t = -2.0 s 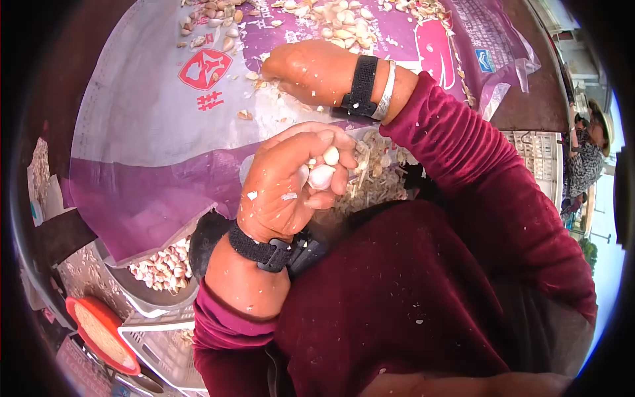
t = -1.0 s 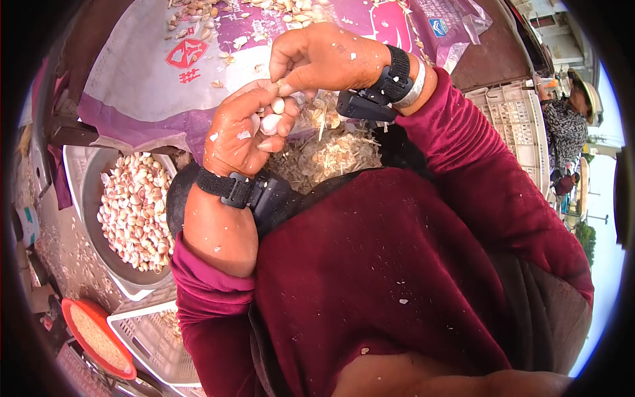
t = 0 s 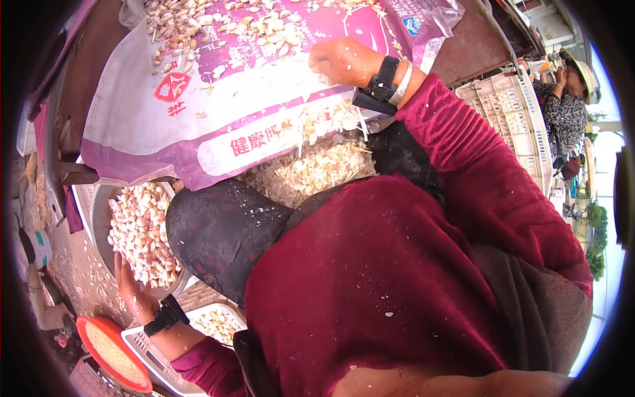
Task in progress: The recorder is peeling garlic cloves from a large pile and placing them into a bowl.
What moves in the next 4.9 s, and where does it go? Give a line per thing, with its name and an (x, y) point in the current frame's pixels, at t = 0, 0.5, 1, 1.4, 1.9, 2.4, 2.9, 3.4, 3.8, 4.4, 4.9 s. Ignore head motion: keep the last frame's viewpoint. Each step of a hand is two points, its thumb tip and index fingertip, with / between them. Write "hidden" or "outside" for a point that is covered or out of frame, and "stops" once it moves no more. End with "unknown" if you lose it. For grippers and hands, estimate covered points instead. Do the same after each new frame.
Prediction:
garlic clove: hidden hidden hidden hidden (281, 92) (265, 58) (270, 56) hidden hidden hidden hidden
left hand: (120, 262)/(118, 251) (187, 160)/(211, 160) (301, 108)/(303, 121) (274, 85)/(280, 95) (275, 95)/(288, 114) (256, 67)/(270, 79) (246, 73)/(259, 85) (324, 137)/(330, 129) (312, 118)/(317, 116) (265, 83)/(297, 92) (275, 89)/(292, 90)
right hand: (318, 69)/(313, 67) (300, 34)/(293, 30) (303, 42)/(297, 36) (291, 85)/(278, 80) (281, 108)/(267, 100) (266, 51)/(248, 55) (279, 43)/(255, 48) (385, 161)/(242, 148) (384, 226)/(235, 199) (290, 58)/(278, 53) (289, 32)/(284, 29)

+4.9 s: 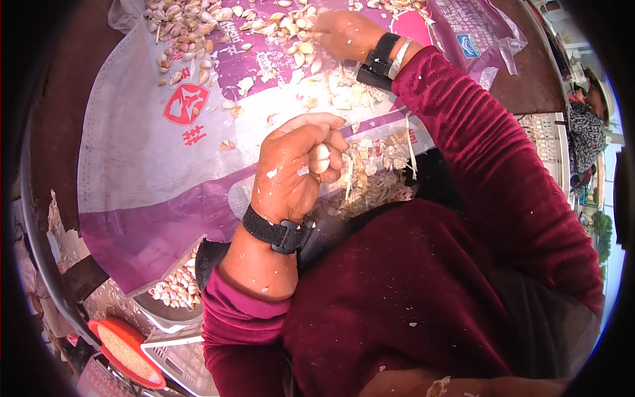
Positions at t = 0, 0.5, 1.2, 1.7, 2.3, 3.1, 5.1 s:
handful of peeled garlic cloves: (319, 158) (319, 155) (322, 151) (328, 152) (327, 155) (327, 159) (334, 166)
left hand: (319, 124)/(337, 123) (311, 115)/(333, 131) (322, 117)/(338, 126) (327, 119)/(345, 128) (327, 122)/(345, 131) (317, 123)/(348, 137) (321, 131)/(358, 145)
right hand: (321, 36)/(314, 31) (355, 45)/(349, 39) (354, 61)/(339, 54) (485, 342)/(442, 363) (464, 344)/(432, 354) (326, 19)/(318, 12) (337, 16)/(344, 12)

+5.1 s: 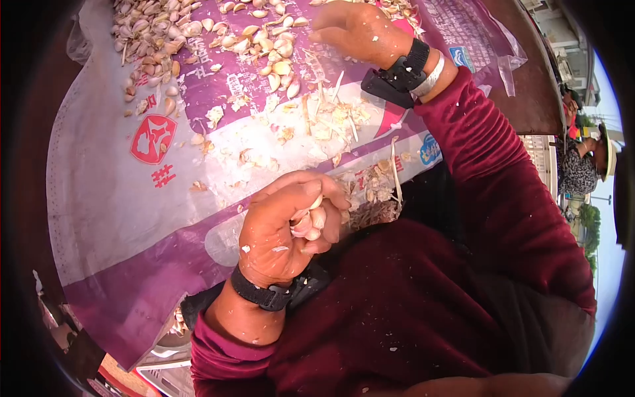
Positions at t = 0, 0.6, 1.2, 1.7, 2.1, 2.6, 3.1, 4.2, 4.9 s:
handful of peeled garlic cloves: (311, 219) (306, 214) (304, 225) (303, 217) (298, 217) (299, 212) (304, 217) (296, 214) (284, 214)
garlic clove: hidden hidden hidden hidden hidden (303, 36) outside hidden hidden
left hand: (295, 181)/(337, 193) (299, 178)/(324, 184) (298, 192)/(326, 192) (281, 180)/(327, 179) (281, 180)/(328, 188) (286, 175)/(320, 179) (291, 182)/(322, 179) (265, 166)/(322, 171) (263, 173)/(305, 179)
right hand: (313, 32)/(322, 26) (331, 91)/(312, 84) outside (402, 373)/(379, 379) (310, 26)/(305, 26) (303, 38)/(297, 37) (425, 374)/(391, 385) (381, 340)/(368, 334) (280, 46)/(272, 38)

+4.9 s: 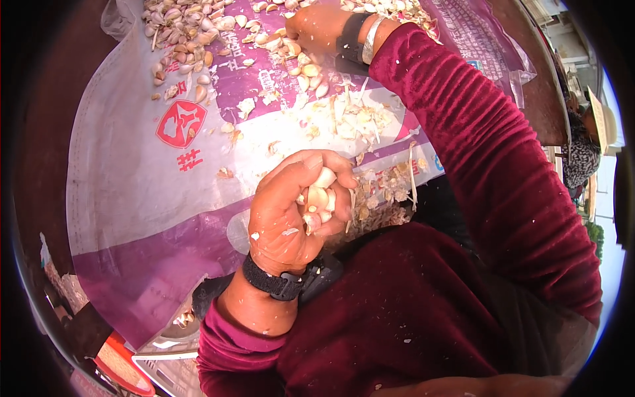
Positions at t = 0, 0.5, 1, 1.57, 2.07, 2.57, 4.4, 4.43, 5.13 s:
handful of peeled garlic cloves: (317, 200) (303, 176) (298, 182) (253, 305) hidden hidden hidden hidden hidden
garlic clove: hidden hidden hidden hidden hidden hidden (355, 230) (366, 244) hidden
left hand: (302, 159)/(341, 169) (293, 141)/(310, 122) (295, 152)/(312, 150) (236, 287)/(262, 266) (114, 309)/(115, 285) (158, 327)/(169, 309) (330, 205)/(353, 203) (345, 224)/(368, 217) outside
right hand: (312, 47)/(305, 38) (320, 74)/(318, 70) (329, 153)/(329, 141) (354, 167)/(344, 156) (331, 65)/(318, 60) (307, 55)/(305, 53) (336, 83)/(330, 76) (333, 78)/(326, 71) (297, 78)/(294, 64)

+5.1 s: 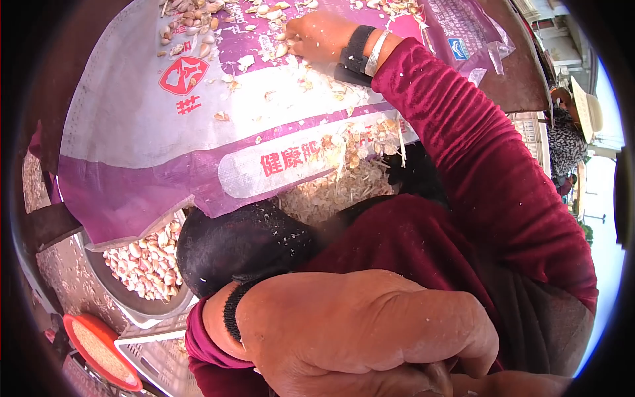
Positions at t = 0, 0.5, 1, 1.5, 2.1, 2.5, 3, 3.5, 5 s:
handful of peeled garlic cloves: hidden hidden hidden (309, 135) (310, 134) (306, 133) (309, 123) (296, 122) (303, 124)
garlic clove: hidden hidden (315, 39) (335, 71) hidden hidden hidden hidden hidden
garlic clove: hidden hidden hidden hidden hidden (302, 51) (311, 77) hidden hidden
left hand: outside/(477, 372) outside/(463, 380) (444, 385)/(489, 371) (297, 98)/(331, 113) (308, 109)/(326, 103) (308, 109)/(322, 104) (308, 89)/(327, 99) (275, 83)/(309, 95) (300, 95)/(317, 102)
right hand: (293, 46)/(292, 35) (299, 40)/(305, 42) (316, 32)/(306, 35) (339, 58)/(316, 57) (340, 53)/(333, 47) (308, 53)/(303, 49) (323, 70)/(303, 63) (299, 58)/(288, 50) (317, 29)/(312, 22)

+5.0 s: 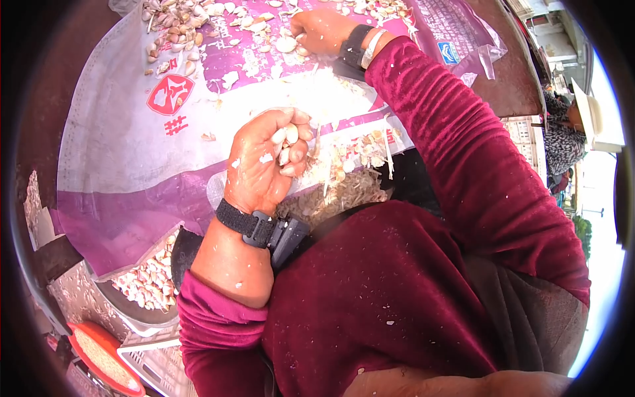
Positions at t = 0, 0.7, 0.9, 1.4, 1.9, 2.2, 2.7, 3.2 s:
handful of peeled garlic cloves: (286, 142) (288, 146) (286, 148) (295, 149) stops
garlic clove: hidden hidden hidden hidden hidden (302, 54) (317, 99) hidden
left hand: (282, 112)/(300, 119) (289, 113)/(307, 114) (290, 117)/(310, 119) (292, 119)/(315, 119) (285, 113)/(317, 120) (286, 117)/(313, 121) (289, 115)/(313, 120) (285, 118)/(310, 126)
right hand: (303, 38)/(297, 30) (354, 169)/(332, 149) (492, 390)/(458, 396) (534, 332)/(492, 345) (310, 58)/(309, 50) (303, 56)/(303, 51) (332, 84)/(308, 86) (493, 350)/(476, 361)

